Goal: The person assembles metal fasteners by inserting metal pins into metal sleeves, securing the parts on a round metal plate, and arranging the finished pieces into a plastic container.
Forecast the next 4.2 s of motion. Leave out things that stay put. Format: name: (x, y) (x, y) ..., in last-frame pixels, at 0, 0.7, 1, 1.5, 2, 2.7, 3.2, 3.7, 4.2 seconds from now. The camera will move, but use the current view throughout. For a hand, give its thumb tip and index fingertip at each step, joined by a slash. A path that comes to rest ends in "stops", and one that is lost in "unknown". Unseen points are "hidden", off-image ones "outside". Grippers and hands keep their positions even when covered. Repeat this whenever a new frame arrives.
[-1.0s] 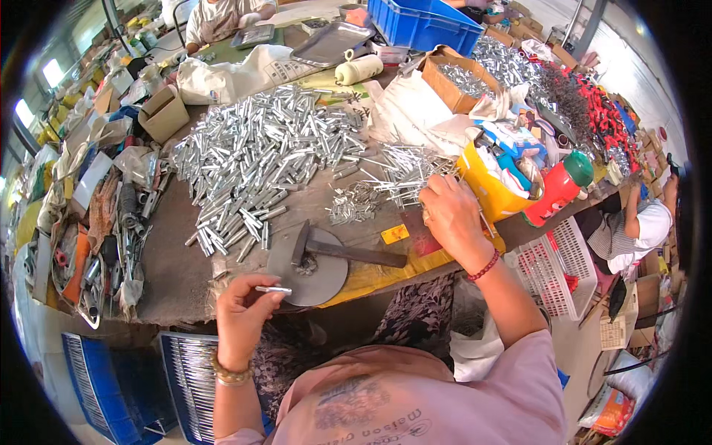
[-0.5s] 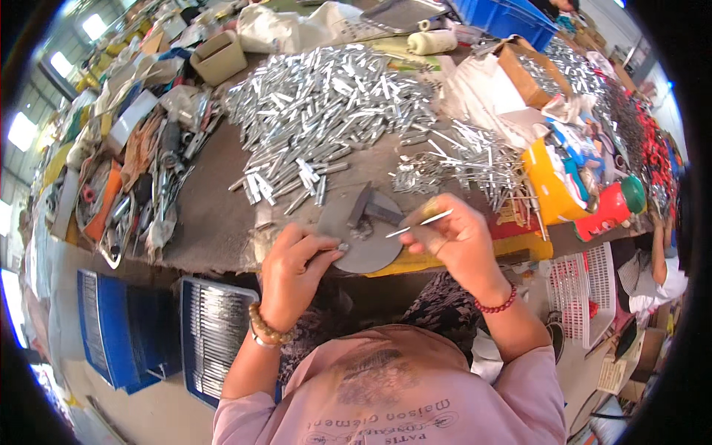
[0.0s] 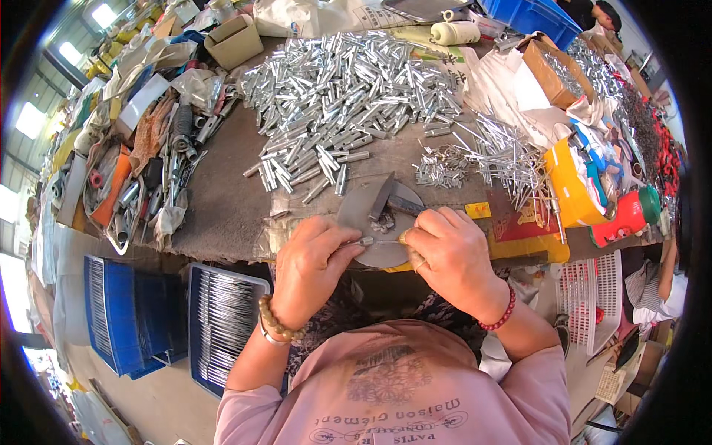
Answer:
short silver metal sleeve: (363, 241) (365, 245) (360, 247) (340, 247) (349, 238) hidden hidden hidden hidden
thin metal pin: (392, 243) (389, 244) (382, 244) (368, 242) (374, 233) hidden hidden hidden hidden
left hand: (354, 250)/(352, 236) (355, 253)/(354, 239) (352, 254)/(352, 241) (333, 251)/(334, 242) (345, 238)/(340, 231) (305, 208)/(311, 187) (328, 207)/(337, 194) (325, 217)/(323, 206) (342, 238)/(340, 226)
right hand: (414, 250)/(411, 244) (412, 249)/(405, 246) (414, 238)/(412, 235) (429, 190)/(435, 187) (423, 188)/(430, 181) (333, 213)/(338, 207) (343, 208)/(345, 196) (331, 225)/(330, 203) (355, 245)/(340, 210)

